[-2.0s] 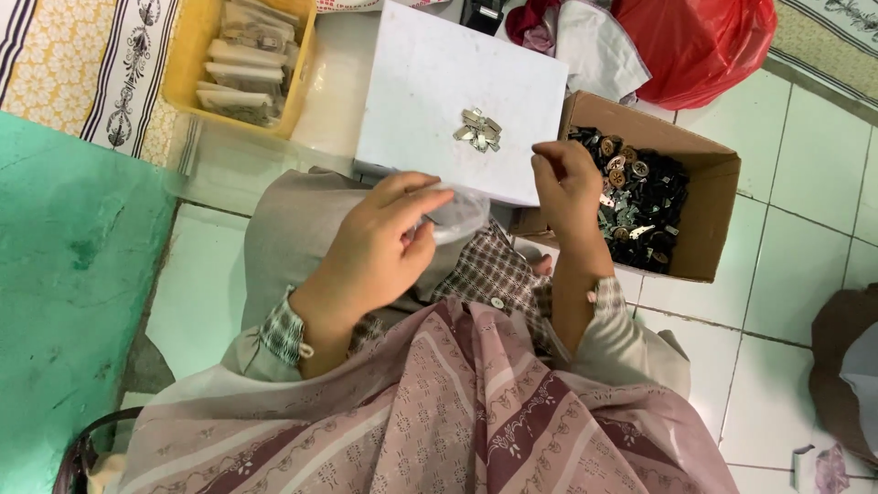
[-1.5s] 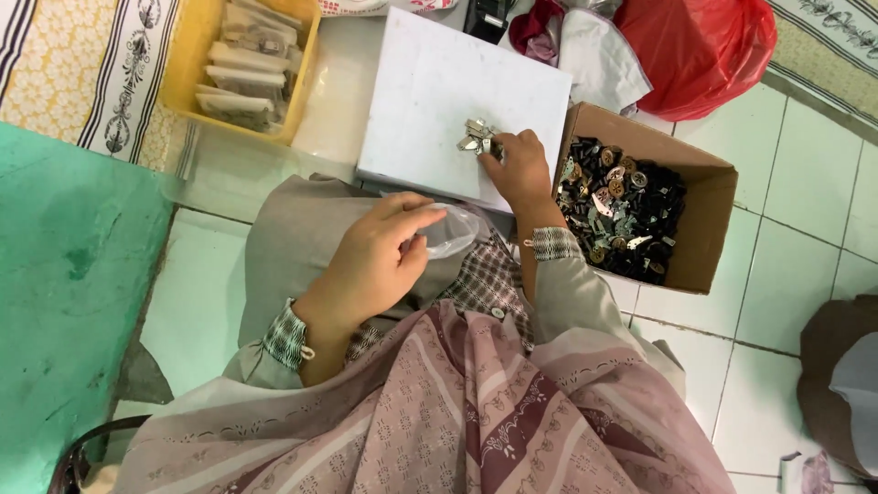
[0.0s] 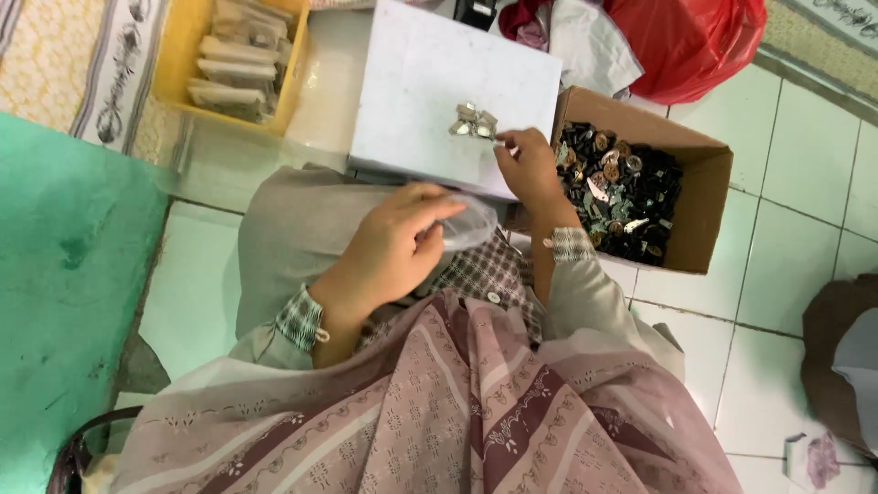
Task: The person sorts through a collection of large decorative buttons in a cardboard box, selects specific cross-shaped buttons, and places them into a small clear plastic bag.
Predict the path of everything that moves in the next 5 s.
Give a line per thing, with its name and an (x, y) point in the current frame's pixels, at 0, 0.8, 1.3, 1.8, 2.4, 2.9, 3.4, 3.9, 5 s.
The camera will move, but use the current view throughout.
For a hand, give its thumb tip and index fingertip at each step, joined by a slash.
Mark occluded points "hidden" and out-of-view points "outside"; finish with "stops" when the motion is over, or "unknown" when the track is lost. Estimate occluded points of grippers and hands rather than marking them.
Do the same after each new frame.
small clear plastic bag: (466, 222) (448, 218) (453, 221) (452, 222) (452, 219) (465, 226) (457, 224) stops
small silver metal button: hidden hidden (480, 149) (479, 149) (484, 194) hidden hidden hidden hidden
left hand: (442, 228)/(466, 207) (423, 228)/(446, 208) (428, 234)/(451, 213) (431, 234)/(452, 215) (433, 233)/(450, 212) (439, 235)/(462, 208) (431, 229)/(454, 207) (423, 235)/(446, 213) (430, 236)/(451, 213)
right hand: (501, 146)/(499, 137) (495, 130)/(495, 127) (497, 140)/(497, 134) (488, 154)/(488, 143) (489, 197)/(489, 191) (508, 197)/(508, 189) (492, 140)/(499, 126) (495, 140)/(498, 134) (500, 134)/(499, 134)

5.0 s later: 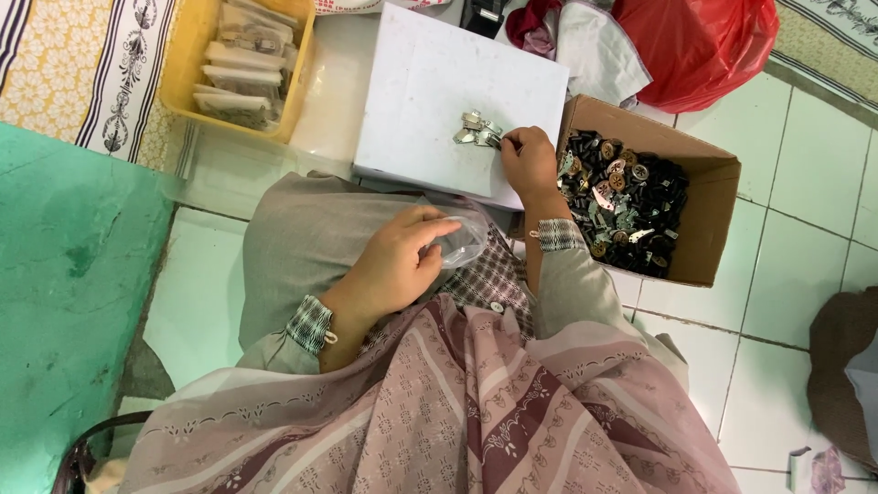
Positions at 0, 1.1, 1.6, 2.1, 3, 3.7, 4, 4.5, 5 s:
small silver metal button: hidden hidden hidden (496, 134) (501, 126) (506, 132) (485, 228) hidden hidden
left hand: (436, 248)/(458, 225) (437, 248)/(466, 221) (429, 246)/(450, 219) (433, 240)/(453, 216) (433, 239)/(456, 216) (437, 241)/(457, 215) (450, 239)/(471, 217) (444, 236)/(468, 211) (434, 235)/(456, 210)
right hand: (507, 141)/(507, 141) (549, 166)/(545, 158) (495, 144)/(500, 119) (496, 141)/(500, 131) (506, 131)/(505, 122) (511, 142)/(513, 137) (495, 232)/(489, 228) (542, 175)/(544, 169) (478, 126)/(480, 101)

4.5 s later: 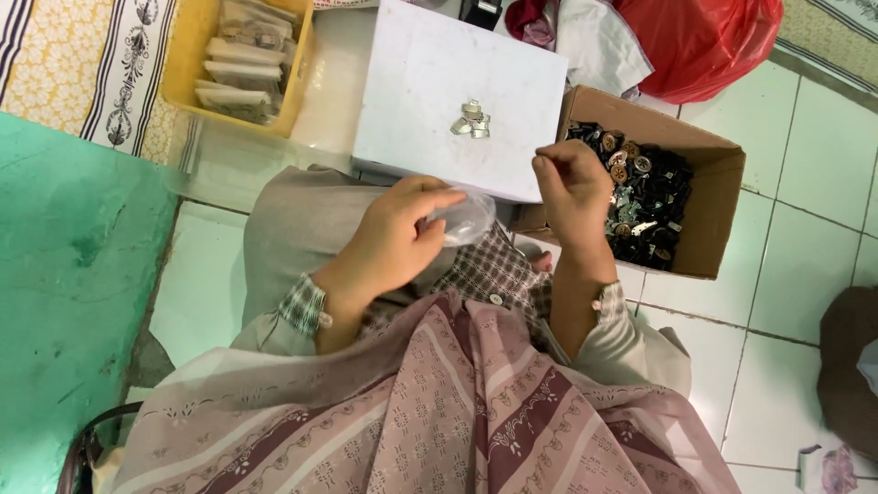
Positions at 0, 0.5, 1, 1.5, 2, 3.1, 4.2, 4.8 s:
small clear plastic bag: (465, 217) (452, 211) (457, 212) (462, 229) (458, 218) (453, 226) (460, 221) (460, 241)
small silver metal button: hidden hidden (482, 100) (500, 114) (499, 162) hidden hidden hidden
small silver metal button: hidden hidden hidden hidden hidden (479, 112) (484, 184) hidden
left hand: (438, 220)/(462, 195) (427, 218)/(449, 193) (432, 222)/(457, 198) (435, 235)/(458, 213) (435, 225)/(457, 200) (429, 235)/(450, 210) (438, 229)/(455, 206) (431, 243)/(454, 220)
right hand: (538, 160)/(540, 153) (477, 112)/(479, 87) (486, 99)/(484, 93) (503, 118)/(512, 113) (496, 163)/(511, 164) (493, 123)/(498, 118) (487, 190)/(488, 181) (513, 187)/(512, 181)

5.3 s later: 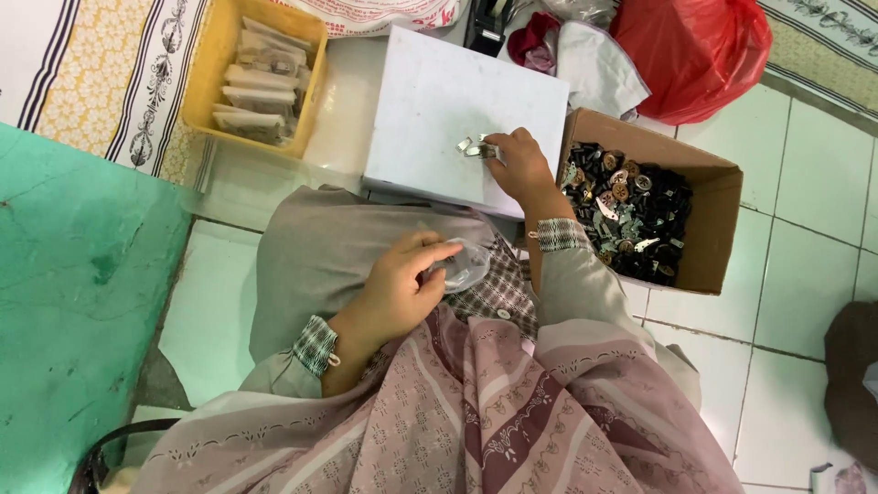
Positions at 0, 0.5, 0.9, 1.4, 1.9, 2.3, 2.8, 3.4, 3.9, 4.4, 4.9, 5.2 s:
small clear plastic bag: (462, 263) (465, 249) (467, 250) (462, 247) (462, 245) (464, 255) (463, 252) (466, 251) (463, 244) (475, 248) (451, 242) (453, 243)
left hand: (439, 272)/(459, 247) (444, 260)/(464, 233) (447, 259)/(467, 234) (443, 256)/(462, 231) (441, 256)/(460, 231) (443, 266)/(463, 242) (442, 263)/(461, 238) (443, 260)/(464, 236) (452, 245)/(469, 224) (450, 250)/(472, 228) (429, 252)/(449, 228) (431, 253)/(451, 227)
right hand: (494, 159)/(491, 139) (492, 162)/(491, 154) (495, 154)/(492, 150) (494, 155)/(496, 147) (494, 158)/(494, 154) (491, 155)/(498, 144) (493, 163)/(497, 152) (502, 163)/(499, 158) (477, 237)/(472, 244) (515, 183)/(516, 176) (482, 157)/(490, 134) (486, 156)/(487, 147)

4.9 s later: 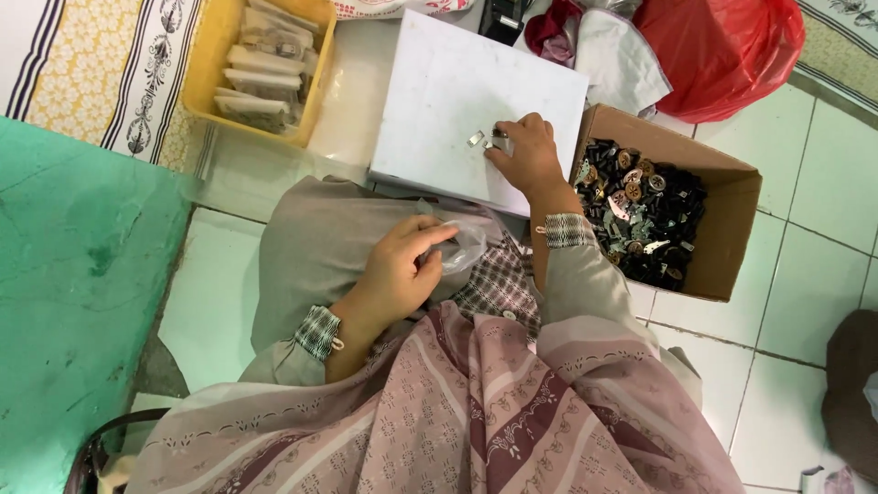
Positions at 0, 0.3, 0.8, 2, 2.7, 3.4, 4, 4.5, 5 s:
small clear plastic bag: (460, 244) (462, 245) (466, 250) (467, 237) (459, 227) (485, 247) (506, 280) (517, 302) (514, 296)
left hand: (437, 253)/(458, 230) (439, 254)/(461, 229) (444, 259)/(464, 235) (442, 245)/(463, 220) (433, 227)/(452, 208) (467, 257)/(478, 217) (489, 303)/(492, 240) (480, 281)/(481, 274) (479, 282)/(477, 278)
right hand: (494, 151)/(503, 127) (498, 149)/(499, 141) (497, 152)/(503, 143) (502, 170)/(499, 164) (488, 151)/(484, 146) (498, 244)/(500, 234) (547, 279)/(538, 264) (546, 343)/(559, 334) (644, 323)/(646, 336)

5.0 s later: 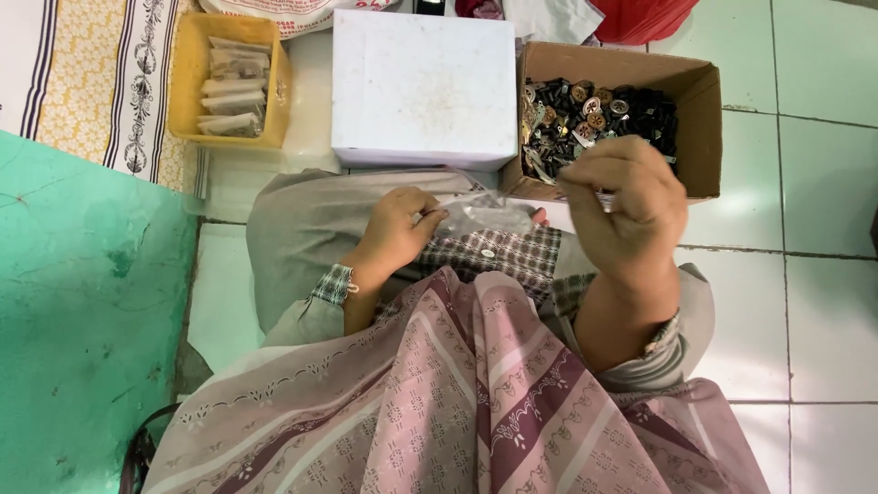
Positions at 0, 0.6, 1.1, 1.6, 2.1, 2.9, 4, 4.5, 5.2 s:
small clear plastic bag: (480, 217) (467, 211) (471, 220) (476, 210) (465, 201) (481, 224) (479, 229) (486, 222) (444, 13)
left hand: (444, 211)/(441, 208) (462, 233)/(455, 224) (451, 231)/(443, 213) (446, 207)/(447, 199) (434, 193)/(436, 174) (453, 218)/(444, 225) (445, 209)/(443, 221) (446, 220)/(449, 226) (425, 44)/(438, 42)
right hand: (562, 168)/(560, 173) (501, 211)/(495, 201) (501, 253)/(510, 196) (514, 198)/(505, 195) (507, 203)/(498, 207) (507, 235)/(529, 236) (520, 223)/(514, 222) (525, 220)/(524, 226) (500, 54)/(492, 53)

